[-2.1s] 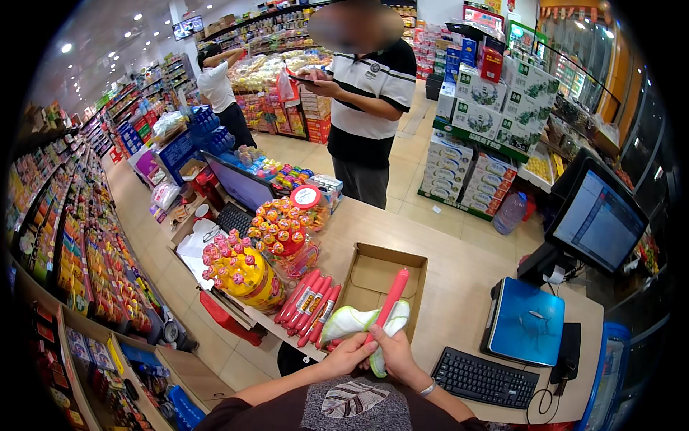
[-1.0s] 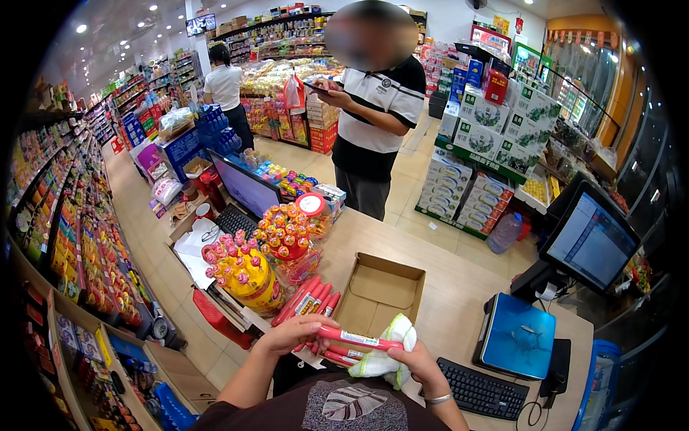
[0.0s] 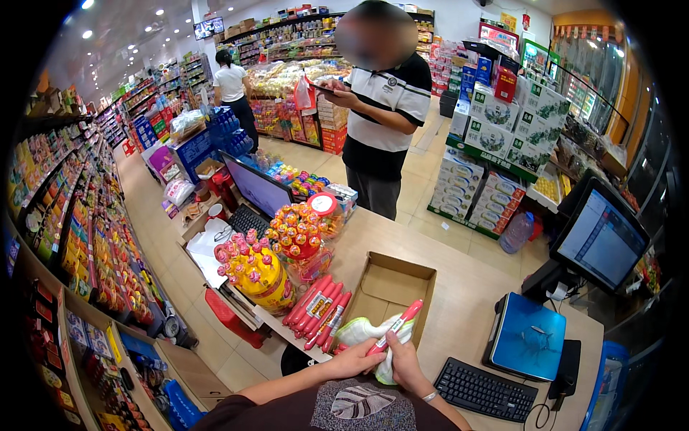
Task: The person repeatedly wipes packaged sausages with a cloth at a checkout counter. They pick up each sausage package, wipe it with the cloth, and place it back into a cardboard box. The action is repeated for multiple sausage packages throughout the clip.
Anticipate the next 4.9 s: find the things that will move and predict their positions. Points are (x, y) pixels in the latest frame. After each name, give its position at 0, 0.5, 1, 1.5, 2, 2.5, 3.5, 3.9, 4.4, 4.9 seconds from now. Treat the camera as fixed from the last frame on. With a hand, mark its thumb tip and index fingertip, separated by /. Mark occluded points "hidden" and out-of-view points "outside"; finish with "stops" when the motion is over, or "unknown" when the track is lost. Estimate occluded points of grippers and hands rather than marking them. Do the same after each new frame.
white cloth with green trim: (372, 338) (454, 324) (437, 338) (452, 335) (444, 330) (388, 319) (390, 320) (393, 335) (384, 350) (424, 336)
red packaged sausage: (394, 329) (381, 336) (313, 300) hidden hidden hidden hidden hidden hidden hidden
red packaged sausage: (364, 349) (364, 349) (364, 349) (364, 349) (378, 342) (400, 314) (410, 320) (407, 330) (361, 305) (382, 328)
left hand: (383, 355)/(381, 354) (366, 361)/(369, 357) (313, 313)/(309, 296) (341, 325)/(341, 311) (366, 347)/(364, 340) (377, 336)/(384, 329) (379, 335)/(389, 355) (370, 312)/(377, 305) (338, 290)/(346, 284) (350, 334)/(359, 327)
right hand: (389, 333)/(380, 333) (499, 309)/(487, 303) (474, 320)/(460, 318) (488, 321)/(479, 315) (460, 336)/(463, 316) (379, 344)/(378, 333) (400, 324)/(389, 319) (394, 332)/(391, 323) (377, 353)/(371, 339) (427, 326)/(426, 311)

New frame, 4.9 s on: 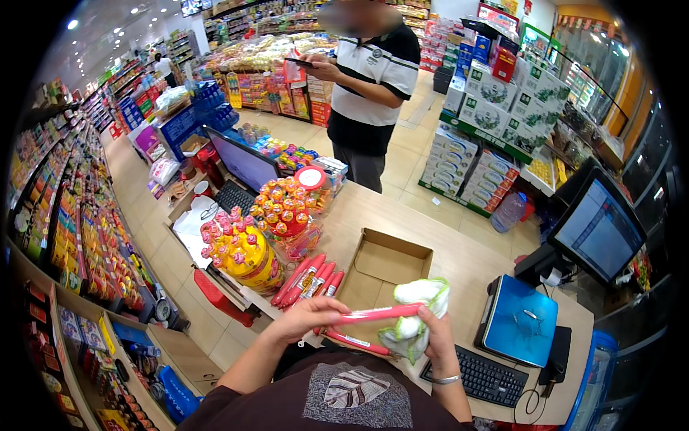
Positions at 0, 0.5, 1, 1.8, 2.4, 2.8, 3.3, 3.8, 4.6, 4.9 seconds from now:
white cloth with green trim: (416, 318) (421, 322) (415, 325) (418, 329) (440, 313) (383, 292) (436, 290) (390, 296) (383, 335) (439, 311)
red packaged sausage: (372, 315) (334, 293) (302, 281) hidden hidden hidden hidden hidden hidden hidden
red packaged sausage: (356, 342) (356, 342) (356, 342) (365, 345) (379, 293) (402, 305) (390, 301) (409, 289) (367, 255) (357, 311)
left hand: (339, 317)/(348, 309) (331, 313)/(329, 298) (303, 295)/(292, 275) (351, 346)/(352, 339) (365, 300)/(371, 300) (375, 318)/(382, 322) (365, 306)/(383, 322) (369, 320)/(382, 338) (322, 240)/(335, 242) (366, 311)/(366, 307)
right hand: (419, 308)/(417, 292) (453, 296)/(436, 290) (433, 304)/(418, 299) (436, 309)/(423, 302) (452, 308)/(443, 296) (381, 314)/(383, 300) (447, 288)/(437, 279) (395, 293)/(387, 286) (386, 324)/(380, 317) (451, 297)/(446, 297)

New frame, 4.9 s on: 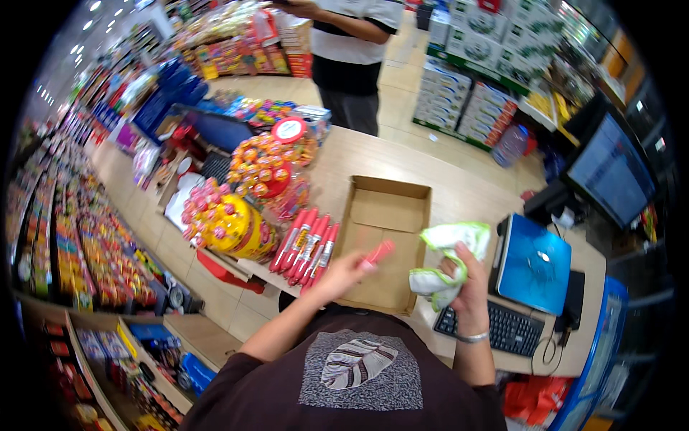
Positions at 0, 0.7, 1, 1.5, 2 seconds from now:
white cloth with green trim: (447, 262) (435, 283) (386, 220) (334, 198) (329, 189)
left hand: (368, 265)/(368, 260) (383, 309)/(388, 301) (379, 318)/(378, 301) (384, 322)/(378, 306) (384, 321)/(379, 305)
right hand: (459, 245)/(453, 245) (454, 256)/(444, 250) (386, 218)/(384, 193) (340, 195)/(344, 180) (332, 201)/(325, 197)

